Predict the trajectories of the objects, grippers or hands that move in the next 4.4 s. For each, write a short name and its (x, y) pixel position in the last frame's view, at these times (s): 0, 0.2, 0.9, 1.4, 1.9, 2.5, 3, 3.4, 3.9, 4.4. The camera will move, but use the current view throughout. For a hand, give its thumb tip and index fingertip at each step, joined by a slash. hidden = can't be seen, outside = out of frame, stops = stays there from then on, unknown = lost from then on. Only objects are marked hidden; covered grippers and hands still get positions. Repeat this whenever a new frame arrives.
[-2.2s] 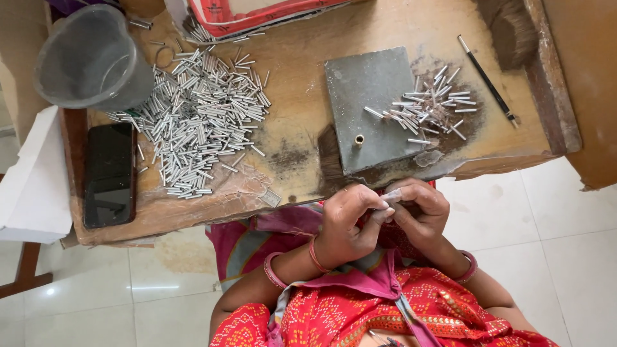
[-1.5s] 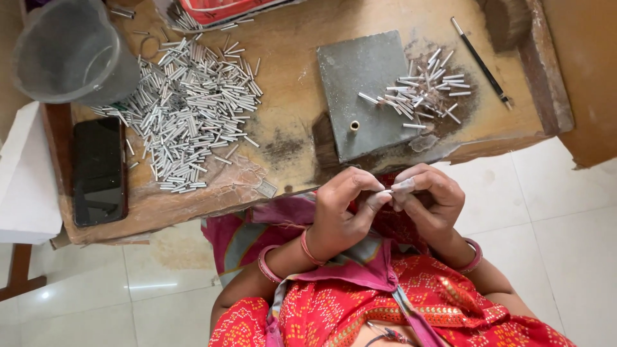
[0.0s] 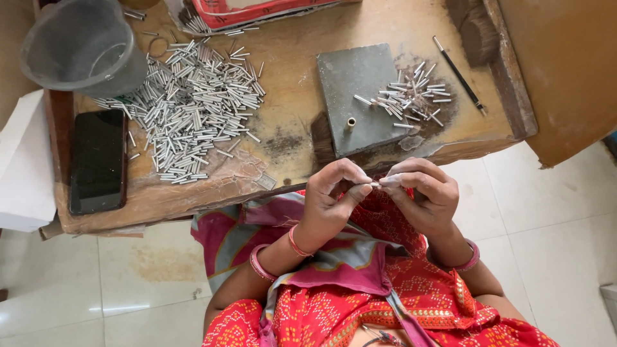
small silver ferrule with bristles: (375, 185) (376, 185) (371, 173) (413, 90) hidden hidden hidden hidden hidden hidden
left hand: (370, 187)/(365, 185) (370, 186)/(365, 188) (368, 175)/(362, 179) (320, 114)/(312, 90) (316, 98)/(317, 86) (298, 94)/(316, 89) (305, 106)/(303, 103) (319, 142)/(317, 131) (334, 166)/(334, 133) (333, 161)/(332, 159)
right hand: (386, 186)/(388, 179) (385, 184)/(388, 179) (373, 175)/(381, 174) (410, 94)/(420, 92) (327, 158)/(327, 145) (348, 113)/(339, 99) (324, 136)/(318, 124) (329, 139)/(325, 131) (360, 148)/(357, 146) (349, 168)/(358, 153)

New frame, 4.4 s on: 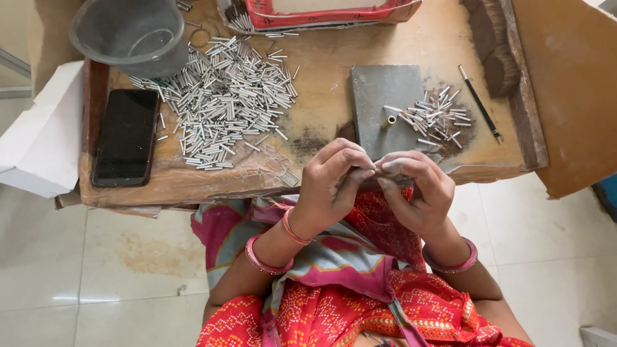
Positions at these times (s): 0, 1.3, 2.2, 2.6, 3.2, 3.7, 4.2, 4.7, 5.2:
tuft of brown bristles: (376, 170) (363, 172) hidden hidden (392, 180) (391, 180) (397, 178) hidden hidden
left hand: (367, 167)/(368, 165) (291, 143)/(300, 131) (374, 181)/(381, 169) (382, 190)/(383, 178) (382, 184)/(374, 179) (381, 184)/(375, 180) (377, 183)/(371, 177) (383, 178)/(377, 179) (386, 180)/(377, 179)
right hand: (379, 176)/(392, 162) (366, 171)/(369, 166) (394, 172)/(387, 170) (389, 191)/(384, 182) (405, 182)/(403, 178) (400, 181)/(399, 179) (385, 184)/(389, 165) (396, 184)/(402, 173) (394, 179)/(402, 177)

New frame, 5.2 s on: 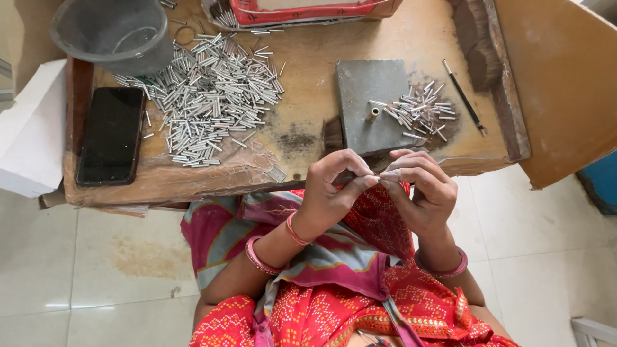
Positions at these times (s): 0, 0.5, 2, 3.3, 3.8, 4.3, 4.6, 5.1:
small silver ferrule: (377, 177) (380, 184) (439, 129) hidden hidden hidden hidden hidden
tuft of brown bristles: hidden hidden hidden (341, 144) (372, 178) (375, 175) (376, 173) (378, 168)
left hand: (375, 179)/(365, 178) (380, 183)/(367, 183) (368, 180)/(329, 117) (327, 147)/(327, 140) (358, 178)/(365, 173) (364, 183)/(363, 180) (278, 152)/(281, 142) (246, 144)/(257, 132)
right hand: (382, 177)/(389, 175) (383, 187)/(390, 183) (431, 125)/(441, 121) (351, 145)/(353, 141) (376, 183)/(370, 179) (367, 188)/(375, 179) (379, 171)/(382, 167) (383, 163)/(383, 158)

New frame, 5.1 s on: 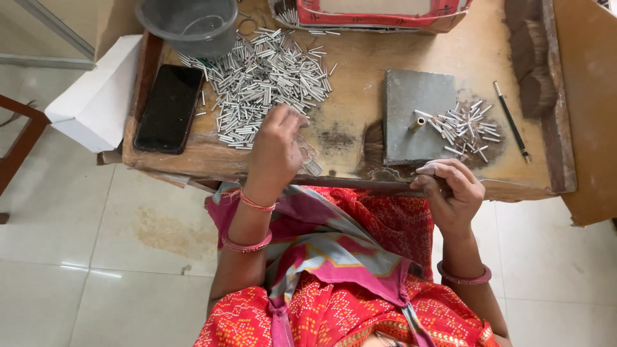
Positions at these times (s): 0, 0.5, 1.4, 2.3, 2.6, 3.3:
tuft of brown bristles: (416, 176) (417, 178) hidden (417, 185) (418, 189) (424, 186)
left hand: (291, 135)/(304, 125) (289, 130)/(294, 124) (406, 177)/(413, 169) (406, 186)/(406, 181) (408, 190)/(401, 187) (402, 187)/(396, 181)
right hand: (422, 172)/(424, 167) (423, 175)/(425, 170) (427, 179)/(419, 175) (428, 190)/(431, 186) (430, 188)/(429, 185) (419, 193)/(433, 167)

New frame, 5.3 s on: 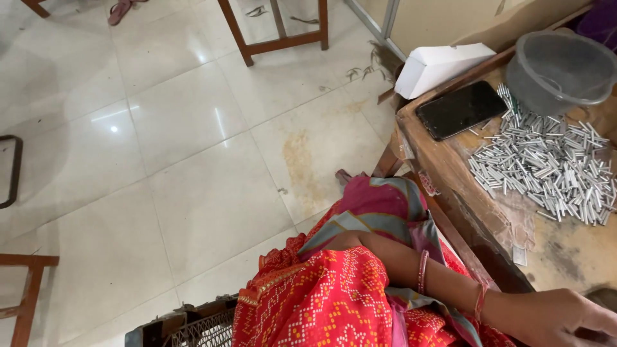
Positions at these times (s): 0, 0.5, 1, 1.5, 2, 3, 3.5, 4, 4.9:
left hand: outside outside outside outside (612, 308)/outside (591, 309)/(611, 307) (610, 344)/outside outside (612, 304)/outside

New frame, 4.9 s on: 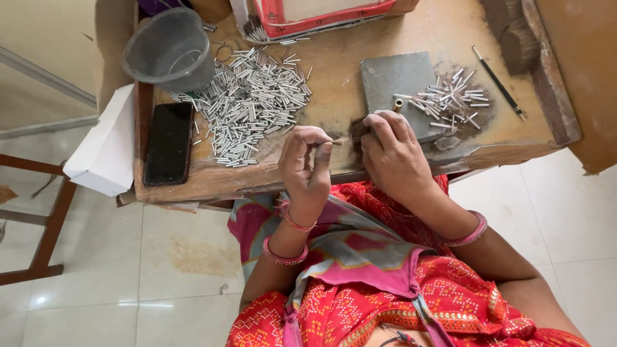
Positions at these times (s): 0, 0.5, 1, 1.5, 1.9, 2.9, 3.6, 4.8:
tuft of brown bristles: (335, 143) (366, 158) (378, 157) hidden hidden (412, 169) hidden hidden
left hand: (330, 141)/(327, 142) (364, 157)/(363, 157) (286, 128)/(282, 124) (382, 156)/(387, 150) (386, 171)/(393, 157) (402, 173)/(391, 169) (401, 175)/(395, 172) (408, 176)/(400, 169)
right hand: (365, 150)/(365, 136) (372, 162)/(375, 155) (382, 156)/(384, 151) (400, 156)/(397, 155) (406, 158)/(399, 160) (425, 168)/(423, 164) (417, 173)/(418, 167) (420, 174)/(429, 166)

